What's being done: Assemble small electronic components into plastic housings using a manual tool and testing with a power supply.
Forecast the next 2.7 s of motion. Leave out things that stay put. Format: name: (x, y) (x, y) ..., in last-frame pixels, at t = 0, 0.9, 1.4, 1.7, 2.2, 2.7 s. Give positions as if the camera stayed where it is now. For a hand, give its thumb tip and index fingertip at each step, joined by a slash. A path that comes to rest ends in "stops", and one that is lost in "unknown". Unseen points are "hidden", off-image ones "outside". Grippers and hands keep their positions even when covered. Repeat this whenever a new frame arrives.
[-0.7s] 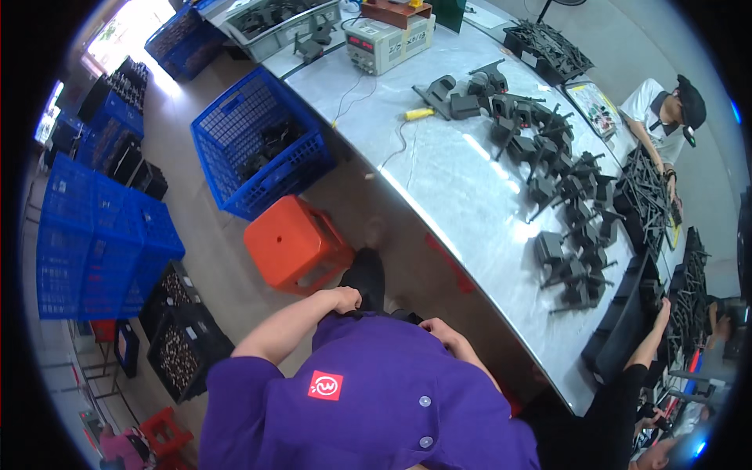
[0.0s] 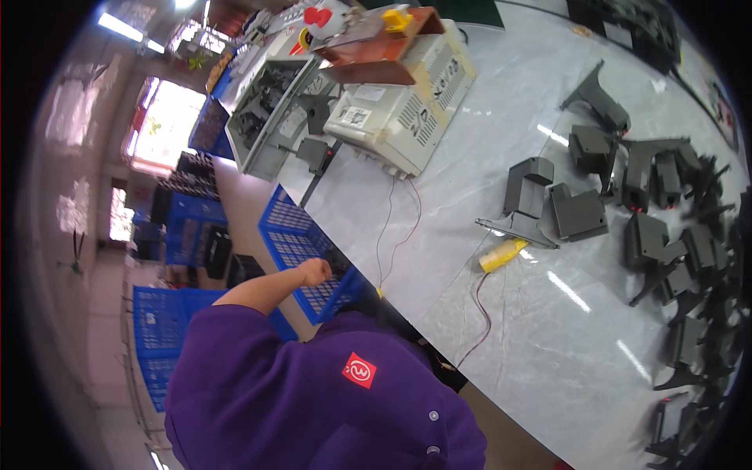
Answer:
dark gray plastic housing: (525, 200) (525, 200) (525, 200) (534, 194) (348, 332) (328, 252)
yellow hand tool: (502, 255) (502, 255) (502, 255) (502, 255) (484, 262) (466, 269)
left hand: (334, 280)/(332, 280) (400, 299)/(408, 291) (381, 318)/(388, 308) (336, 316)/(342, 309) (331, 310)/(373, 315) (306, 250)/(334, 248)
right hand: (463, 373)/(464, 375) (481, 390)/(486, 386) (485, 305)/(496, 292) (547, 183)/(559, 181) (332, 294)/(336, 268) (466, 275)/(497, 255)

